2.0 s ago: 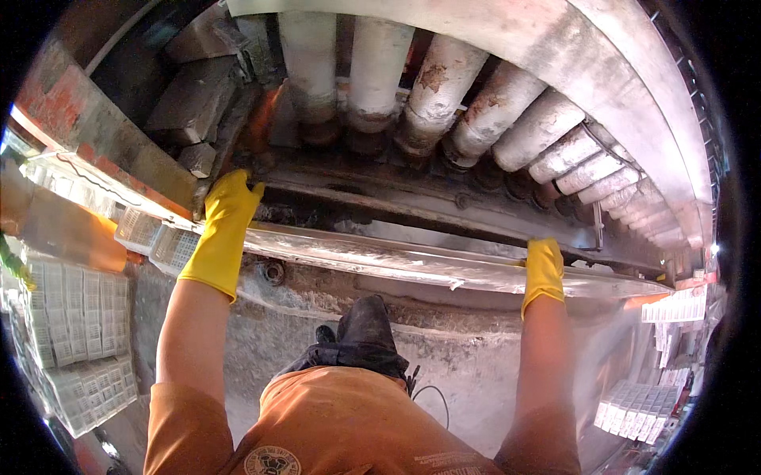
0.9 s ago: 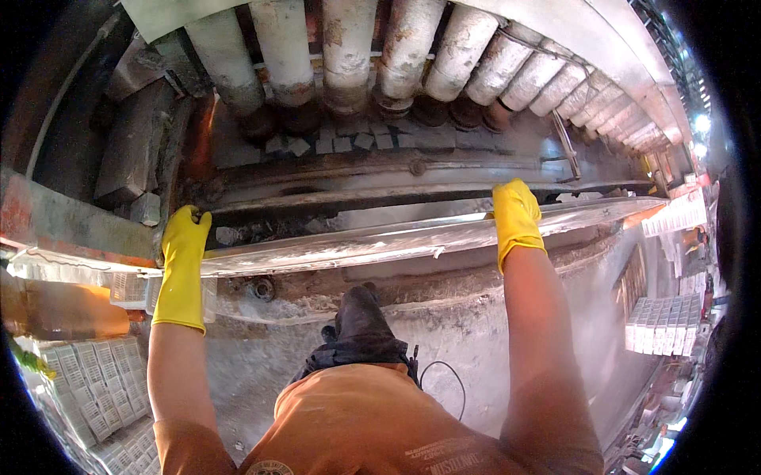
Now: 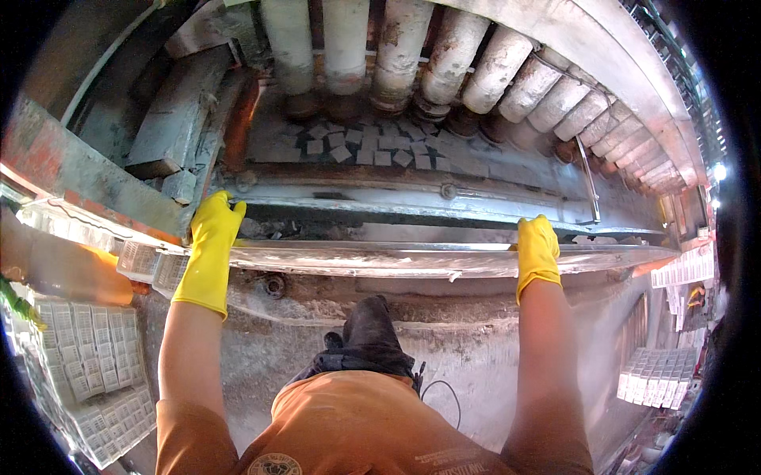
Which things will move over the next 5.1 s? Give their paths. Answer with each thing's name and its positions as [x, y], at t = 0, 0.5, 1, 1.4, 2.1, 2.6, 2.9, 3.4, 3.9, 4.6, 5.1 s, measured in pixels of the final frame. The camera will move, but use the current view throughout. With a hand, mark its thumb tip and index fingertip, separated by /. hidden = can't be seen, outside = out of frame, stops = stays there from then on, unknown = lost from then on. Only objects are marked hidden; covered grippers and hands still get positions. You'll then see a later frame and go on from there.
left hand: [241, 203]/[227, 197] [243, 209]/[230, 204] [242, 211]/[228, 207] [254, 205]/[239, 206] [243, 201]/[228, 194] [240, 197]/[226, 188] [243, 191]/[229, 185] [241, 178]/[228, 175] [233, 169]/[221, 167] [282, 179]/[277, 160] [284, 168]/[269, 153]
right hand: [522, 221]/[531, 226] [525, 229]/[538, 232] [517, 240]/[527, 234] [524, 229]/[530, 226] [525, 218]/[534, 223] [522, 214]/[532, 219] [524, 210]/[533, 219] [519, 190]/[533, 197] [517, 184]/[529, 191] [530, 207]/[542, 212] [534, 224]/[545, 229]

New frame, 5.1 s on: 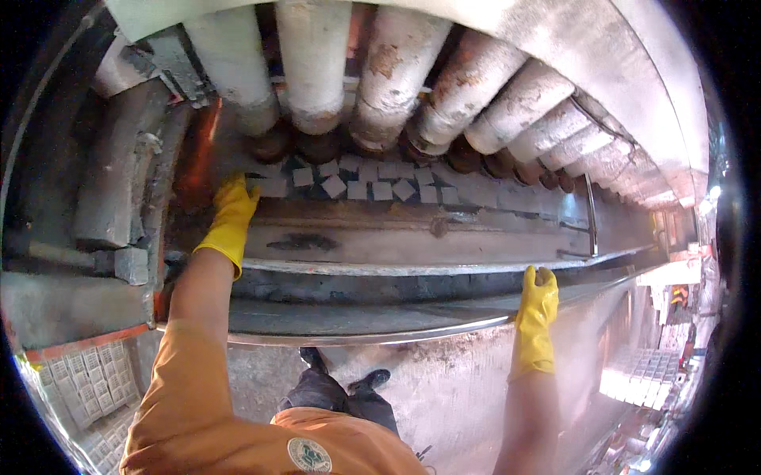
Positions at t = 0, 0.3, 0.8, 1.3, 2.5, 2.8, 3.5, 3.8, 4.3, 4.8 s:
left hand: [255, 189]/[239, 171] [281, 196]/[250, 171] [273, 218]/[254, 191] [300, 247]/[286, 209] [443, 372]/[452, 333] [455, 357]/[454, 317] [450, 343]/[448, 303] [455, 341]/[465, 316] [557, 334]/[582, 323] [605, 311]/[623, 299]
right hand: [531, 268]/[540, 270] [529, 280]/[540, 281] [532, 292]/[541, 293] [533, 300]/[541, 300] [533, 297]/[544, 296] [539, 301]/[553, 298] [449, 456]/[457, 448] [468, 444]/[473, 438] [484, 451]/[485, 448] [543, 422]/[541, 419]

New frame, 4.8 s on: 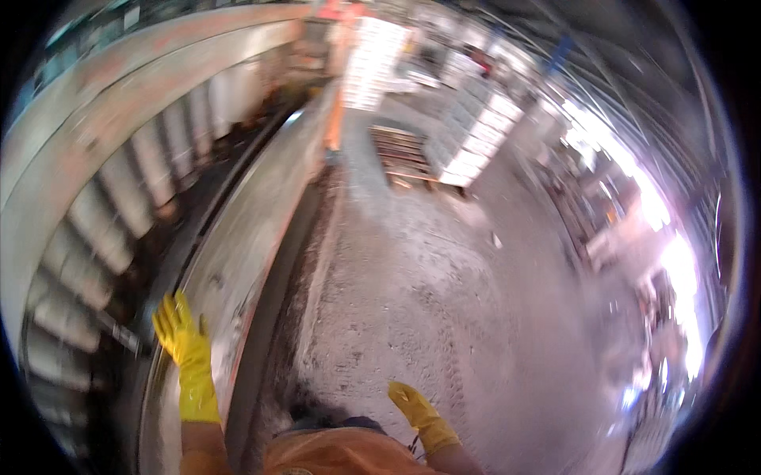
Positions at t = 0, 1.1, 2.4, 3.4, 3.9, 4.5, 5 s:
left hand: [198, 318]/[176, 291] [304, 175]/[295, 156] [291, 119]/[282, 113] [293, 136]/[285, 125] [341, 98]/[332, 96] [284, 91]/[277, 98] [283, 95]/[274, 97]
right hand: [389, 394]/[392, 383] [381, 265]/[382, 265] [429, 188]/[431, 190] [386, 136]/[388, 142] [379, 111]/[379, 114] [372, 96]/[371, 99] [350, 85]/[351, 89]

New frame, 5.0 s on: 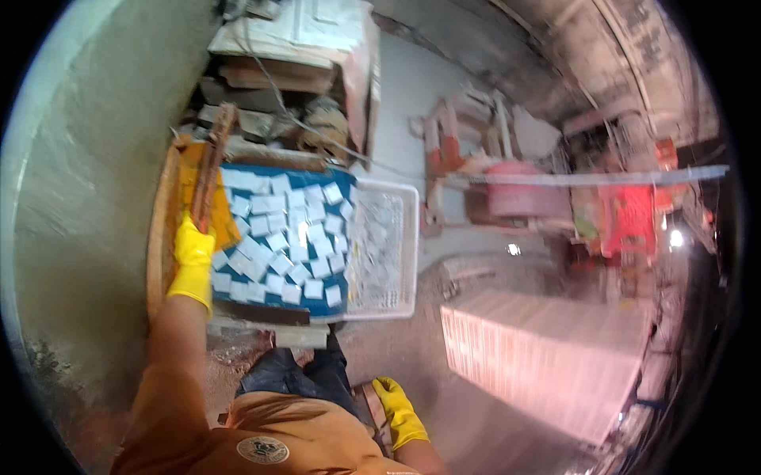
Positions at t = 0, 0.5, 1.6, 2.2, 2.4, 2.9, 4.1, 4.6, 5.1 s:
plastic-wrapped grey handheld tool with long nozzle and cord: [247, 7] [247, 7] [339, 264] [365, 384] [357, 387] [349, 368] [337, 355] [342, 362] [345, 372]
left hand: [213, 226]/[191, 207] [214, 242]/[189, 223] [218, 241]/[193, 223] [225, 231]/[201, 224] [223, 247]/[201, 244] [217, 249]/[196, 245] stops
right hand: [372, 379]/[374, 376] [329, 128]/[318, 117] [377, 249]/[361, 257] [384, 389]/[389, 388] [373, 388]/[378, 388] [365, 367]/[372, 371] [355, 346]/[366, 355] [358, 354]/[371, 363] [361, 366]/[375, 371]

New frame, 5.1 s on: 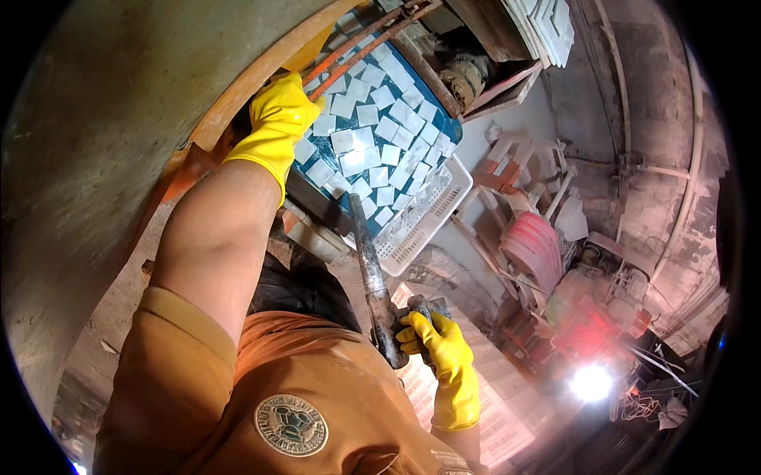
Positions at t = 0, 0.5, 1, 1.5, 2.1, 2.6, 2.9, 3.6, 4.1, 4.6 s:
plastic-wrapped grey handheld tool with long nozzle and cord: [385, 310] [378, 319] [369, 328] [361, 335] [355, 333] [355, 328] [357, 328] [367, 313] [378, 280] [383, 253]
left hand: [321, 101]/[294, 83] [321, 99]/[294, 81] [321, 94]/[293, 77] [320, 92]/[292, 74] [320, 92]/[295, 73] [314, 89]/[287, 69] [304, 84]/[280, 63] [289, 75]/[275, 49] [292, 81]/[275, 56] [282, 83]/[261, 55]
right hand: [413, 315]/[408, 321] [404, 326]/[399, 331] [394, 336]/[390, 340] [386, 345]/[381, 348] [380, 343]/[375, 347] [373, 338]/[367, 341] [375, 333]/[363, 338] [382, 316]/[364, 325] [395, 278]/[376, 290] [405, 243]/[387, 255]

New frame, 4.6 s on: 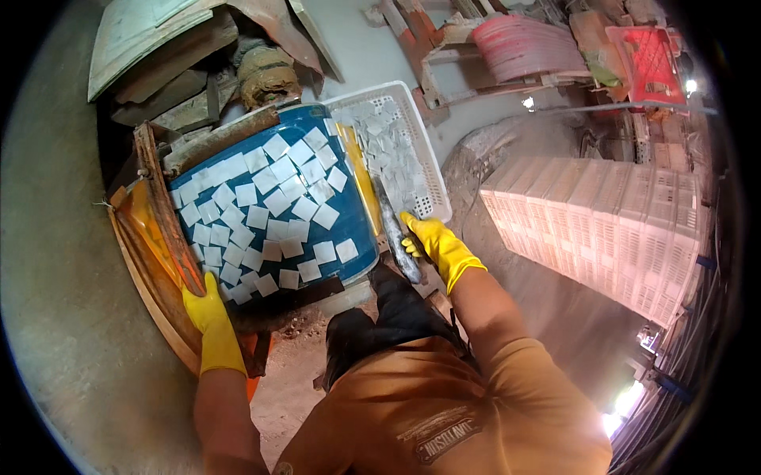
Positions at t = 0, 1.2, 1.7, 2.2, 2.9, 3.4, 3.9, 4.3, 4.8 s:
plastic-wrapped grey handheld tool with long nozzle and cord: [398, 237] [93, 18] [88, 39] stops
right hand: [401, 214]/[404, 233] outside [138, 37]/[151, 20] [351, 252]/[363, 224] [355, 239]/[375, 215] [351, 242]/[371, 236] [349, 247]/[370, 242] [365, 241]/[372, 235] [361, 233]/[367, 218]

